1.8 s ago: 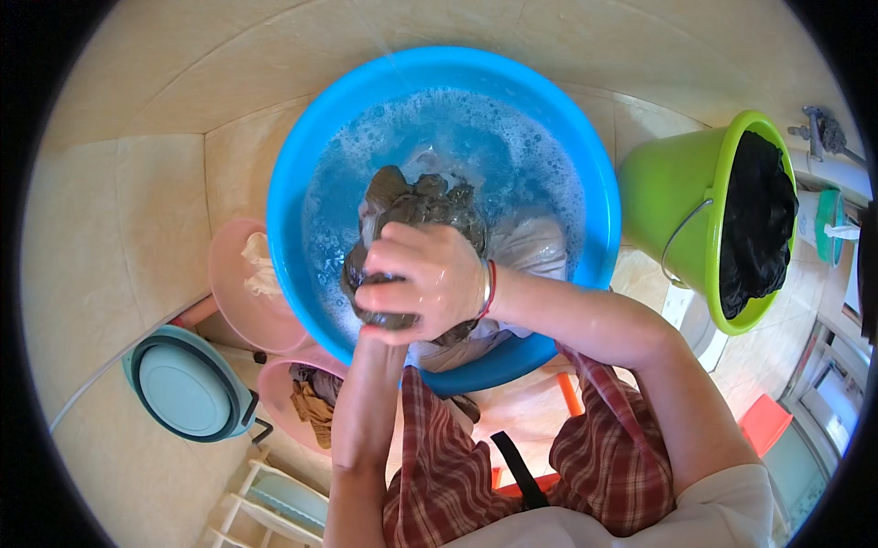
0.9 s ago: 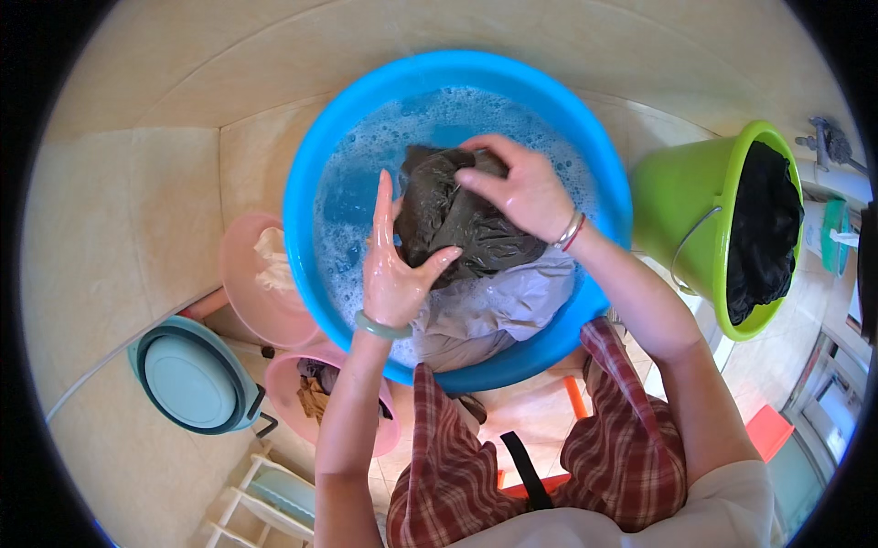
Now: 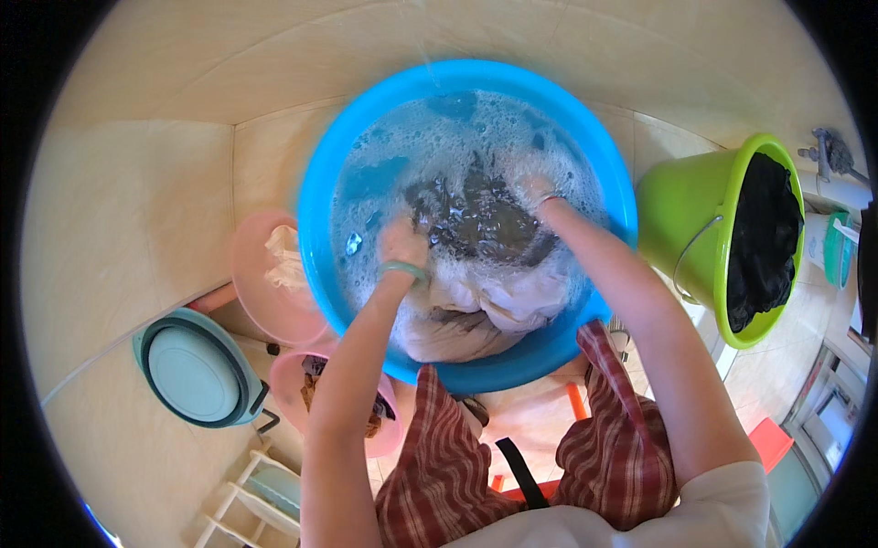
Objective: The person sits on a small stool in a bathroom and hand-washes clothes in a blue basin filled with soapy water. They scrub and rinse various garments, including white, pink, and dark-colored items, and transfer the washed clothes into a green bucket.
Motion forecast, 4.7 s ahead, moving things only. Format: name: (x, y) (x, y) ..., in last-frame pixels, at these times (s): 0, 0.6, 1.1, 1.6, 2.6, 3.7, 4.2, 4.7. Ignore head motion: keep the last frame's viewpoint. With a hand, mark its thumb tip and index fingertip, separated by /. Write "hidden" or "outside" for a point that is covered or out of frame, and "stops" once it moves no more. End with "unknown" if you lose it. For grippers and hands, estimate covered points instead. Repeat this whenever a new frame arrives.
dark olive-brown garment: (476, 216) (420, 240) outside (467, 273) (517, 271) (486, 263) (474, 285) (497, 307)
left hand: (421, 223)/(409, 214) (317, 253)/(314, 256) unknown
right hand: (497, 167)/(493, 156) (523, 132)/(493, 107) unknown

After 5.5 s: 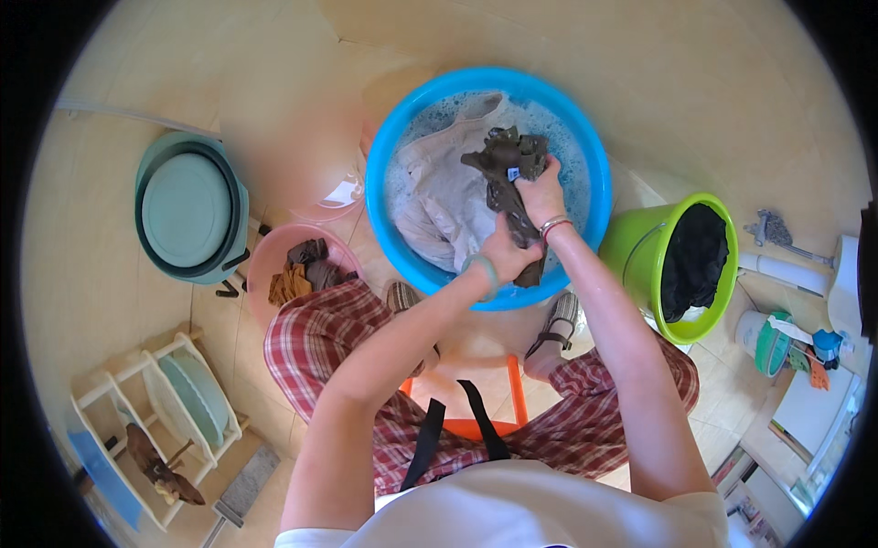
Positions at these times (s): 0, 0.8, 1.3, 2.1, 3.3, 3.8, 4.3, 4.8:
dark olive-brown garment: (510, 189) (538, 238) (535, 247) (518, 223) (720, 297) (716, 274) stops
light grey garment: (443, 189) (443, 189) (443, 189) (443, 189) (443, 189) (470, 181) (465, 172) (513, 168)
left hand: (542, 245)/(507, 210) (519, 193)/(541, 215) (573, 245)/(560, 223) (535, 227)/(524, 210) (705, 253)/(695, 232) (444, 212)/(432, 194) (447, 241)/(444, 218) (456, 184)/(475, 192)
right hand: (513, 177)/(547, 154) (581, 167)/(537, 139) (527, 164)/(512, 139) (520, 142)/(502, 145) (682, 315)/(698, 321) (635, 271)/(645, 263) (485, 240)/(486, 227) (489, 224)/(497, 195)

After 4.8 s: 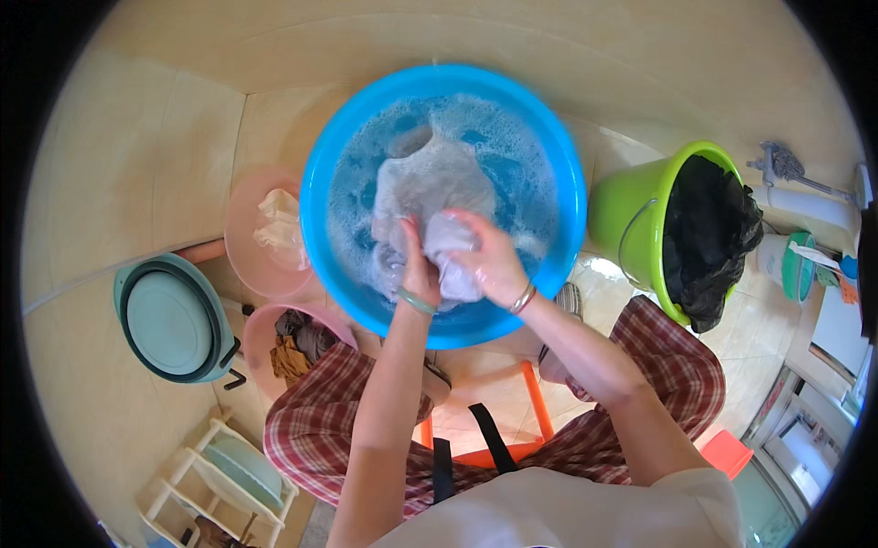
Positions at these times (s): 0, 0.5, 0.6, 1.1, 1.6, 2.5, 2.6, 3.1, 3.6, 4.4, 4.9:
light grey garment: (435, 212) (434, 232) (433, 232) (449, 217) (452, 204) (466, 198) (459, 209) (523, 190) (496, 229) (474, 223) (483, 236)
left hand: (401, 218)/(430, 211) (402, 206)/(436, 201) (403, 207)/(429, 201) (432, 237)/(415, 212) (428, 244)/(443, 212) (415, 210)/(434, 214) (381, 206)/(439, 183) (447, 216)/(465, 193) (444, 263)/(481, 236) (499, 258)/(483, 263) (455, 258)/(480, 231)
right hand: (447, 256)/(446, 219) (371, 297)/(367, 275) (393, 260)/(398, 242) (486, 239)/(491, 196) (486, 214)/(488, 194) (503, 217)/(480, 165) (491, 261)/(447, 213) (553, 158)/(538, 108) (514, 182)/(486, 175) (461, 194)/(467, 190) (454, 195)/(475, 136)

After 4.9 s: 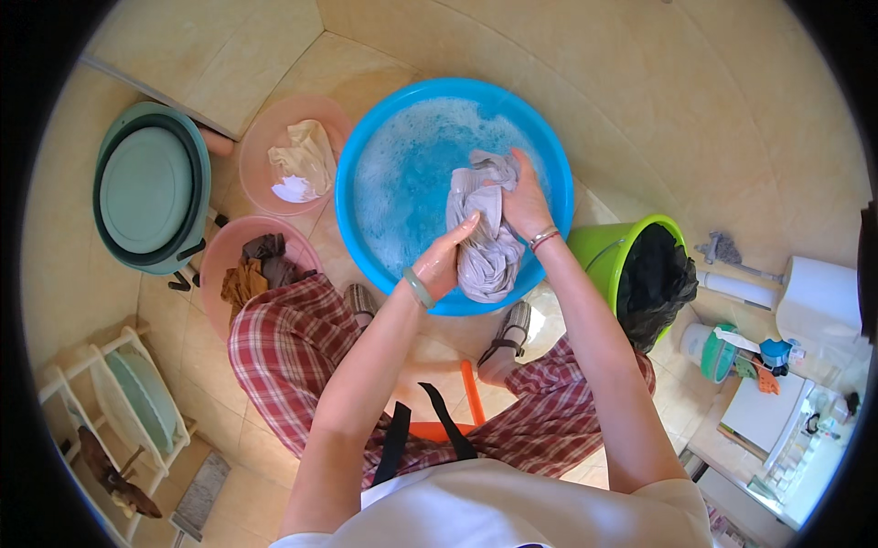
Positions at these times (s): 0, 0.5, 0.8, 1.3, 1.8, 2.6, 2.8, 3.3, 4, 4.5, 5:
light grey garment: (484, 226) (493, 194) (517, 202) (482, 205) (488, 199) (495, 217) (501, 210) (505, 238) (499, 237) (487, 218) (486, 188)
left hand: (483, 220)/(492, 216) (482, 176)/(516, 191) (495, 185)/(517, 200) (489, 212)/(493, 216) (484, 191)/(474, 186) (520, 195)/(504, 168) (491, 169)/(508, 168) (487, 186)/(522, 199) (497, 205)/(490, 194) (470, 175)/(488, 181) (453, 139)/(491, 140)
right hand: (482, 183)/(512, 149) (554, 167)/(541, 150) (567, 154)/(505, 131) (493, 163)/(492, 156) (506, 156)/(501, 147) (535, 150)/(518, 126) (568, 148)/(532, 132) (550, 160)/(513, 141) (516, 140)/(506, 166) (539, 157)/(515, 126) (547, 215)/(503, 175)

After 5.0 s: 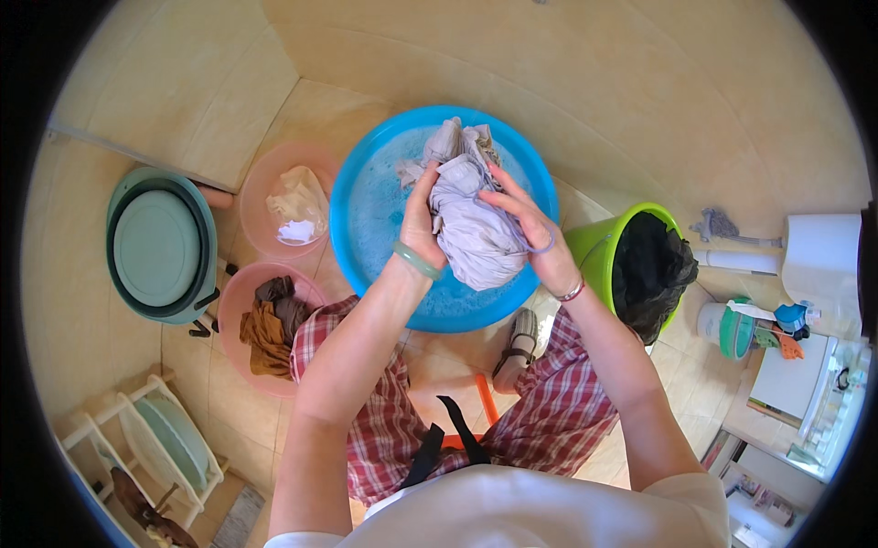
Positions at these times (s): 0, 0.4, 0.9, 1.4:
light grey garment: (469, 208) (472, 200) (487, 189) (489, 189)
left hand: (434, 166)/(470, 161) (433, 166)/(483, 150) (466, 173)/(470, 156) (490, 179)/(470, 149)
right hand: (524, 225)/(482, 193) (475, 287)/(477, 210) (539, 178)/(517, 186) (501, 186)/(483, 178)

